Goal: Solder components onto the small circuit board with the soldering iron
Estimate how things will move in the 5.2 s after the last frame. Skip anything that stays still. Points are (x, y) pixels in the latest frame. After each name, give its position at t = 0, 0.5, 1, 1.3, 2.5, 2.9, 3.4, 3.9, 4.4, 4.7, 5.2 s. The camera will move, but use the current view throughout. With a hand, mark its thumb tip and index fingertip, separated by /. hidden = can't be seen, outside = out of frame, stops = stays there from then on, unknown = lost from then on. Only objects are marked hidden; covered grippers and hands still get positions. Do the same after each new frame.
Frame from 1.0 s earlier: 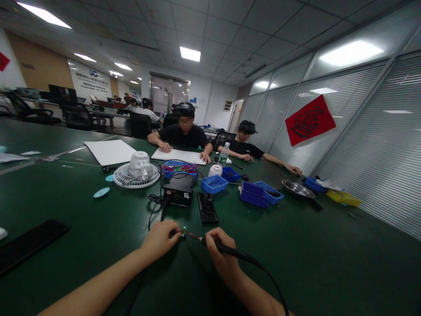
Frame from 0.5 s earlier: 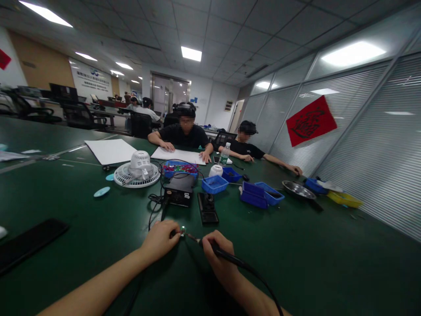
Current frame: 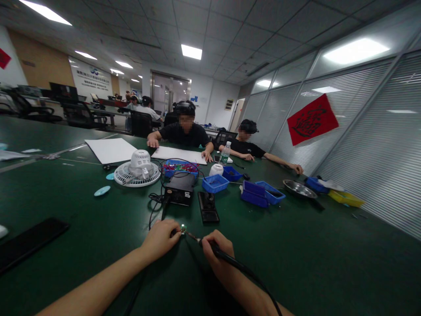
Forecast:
right hand: (205, 240)/(205, 249) (203, 241)/(204, 251) (203, 242)/(203, 252) (205, 240)/(205, 249) (204, 241)/(203, 248) (202, 241)/(201, 249) (201, 244)/(201, 248) stops

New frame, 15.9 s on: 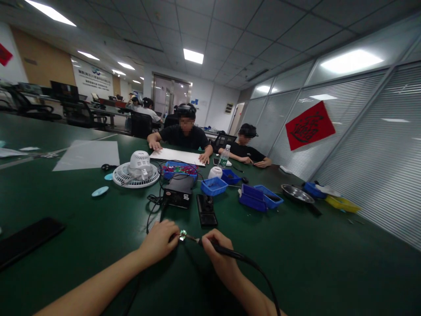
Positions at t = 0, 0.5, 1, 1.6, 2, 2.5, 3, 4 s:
black soldering iron: (213, 247) (213, 247) (212, 249) (212, 248) (211, 248) (214, 249) (211, 252) (207, 260)
right hand: (204, 238)/(203, 247) (204, 238)/(205, 247) (203, 240)/(203, 248) (203, 239)/(203, 249) (201, 242)/(201, 249) (205, 240)/(206, 249) (202, 243)/(203, 252) (200, 253)/(200, 259)

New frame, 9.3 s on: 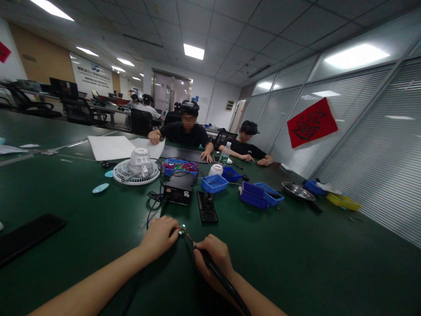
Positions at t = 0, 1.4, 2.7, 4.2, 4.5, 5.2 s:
black soldering iron: (205, 257) (212, 245) (214, 243) stops
right hand: (197, 250)/(197, 253) (202, 239)/(201, 243) stops

